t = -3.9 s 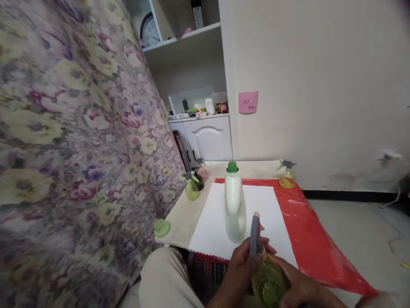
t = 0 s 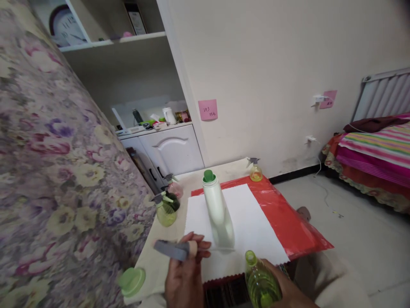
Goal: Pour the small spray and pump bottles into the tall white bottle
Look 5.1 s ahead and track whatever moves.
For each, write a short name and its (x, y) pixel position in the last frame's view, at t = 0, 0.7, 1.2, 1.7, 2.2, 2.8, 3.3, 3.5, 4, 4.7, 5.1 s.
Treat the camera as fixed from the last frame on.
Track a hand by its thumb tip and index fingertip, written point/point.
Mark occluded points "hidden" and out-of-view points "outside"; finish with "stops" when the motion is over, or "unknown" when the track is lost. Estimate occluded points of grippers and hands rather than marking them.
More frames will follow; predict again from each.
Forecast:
yellow-green ribbed spray bottle: (262, 283) (254, 206) (234, 179) (227, 175) (226, 173) (225, 172) stops
grey trigger spray head: (175, 250) (193, 236) (172, 243) (164, 243) stops
left hand: (193, 246)/(191, 237) (197, 239)/(197, 230) (181, 235)/(183, 233) (174, 238)/(175, 235) stops
right hand: outside/(250, 264) (251, 220)/(251, 192) (235, 190)/(230, 168) (234, 183)/(224, 164) (235, 180)/(223, 163) (234, 178)/(222, 161) (233, 177)/(222, 161) (233, 176)/(222, 161) (235, 174)/(221, 161) stops

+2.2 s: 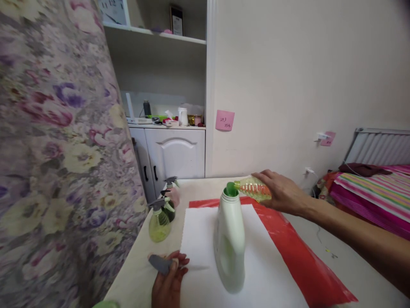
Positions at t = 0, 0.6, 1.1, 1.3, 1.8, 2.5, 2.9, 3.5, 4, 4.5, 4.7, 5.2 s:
yellow-green ribbed spray bottle: (254, 188) (254, 186) (254, 186) (254, 186) (255, 185) (256, 183) (255, 183) (255, 183) (254, 182) (253, 182) (252, 183) (249, 181)
right hand: (265, 198)/(253, 176) (264, 195)/(252, 174) (264, 194)/(252, 174) (265, 193)/(253, 173) (267, 191)/(252, 173) (266, 190)/(252, 171) (266, 189)/(252, 170) (268, 188)/(252, 169) (268, 186)/(251, 169) (267, 185)/(249, 170) (265, 183)/(246, 171) (262, 176)/(240, 171)

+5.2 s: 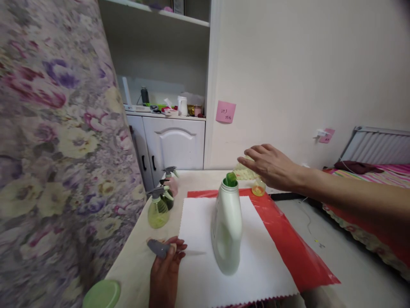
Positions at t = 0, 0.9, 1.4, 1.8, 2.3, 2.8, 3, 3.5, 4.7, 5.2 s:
yellow-green ribbed spray bottle: (248, 172) (247, 179) (256, 183) (270, 284) (288, 299) (297, 301) (295, 300) (299, 305) outside outside
grey trigger spray head: (161, 249) (160, 250) (155, 252) (146, 291) outside (288, 299) (289, 293) (265, 264) (272, 268) (256, 263)
left hand: (176, 246)/(175, 240) (174, 248)/(174, 239) (168, 250)/(169, 242) (161, 287)/(161, 269) outside/(235, 279) (315, 307)/(293, 280) (313, 301)/(296, 278) (283, 278)/(275, 264) (290, 284)/(289, 280) (273, 272)/(273, 273)
right hand: (261, 168)/(240, 162) (261, 174)/(241, 170) (262, 195)/(254, 171) outside/(264, 258) outside/(281, 272) outside/(291, 272) outside/(289, 272) outside/(291, 277) (304, 294)/outside outside/(280, 294)

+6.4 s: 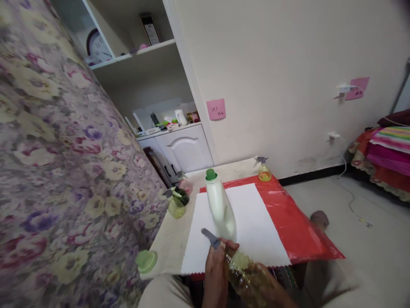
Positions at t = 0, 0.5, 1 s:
right hand: (263, 286)/(248, 269) (259, 279)/(244, 268) (254, 265)/(235, 271)

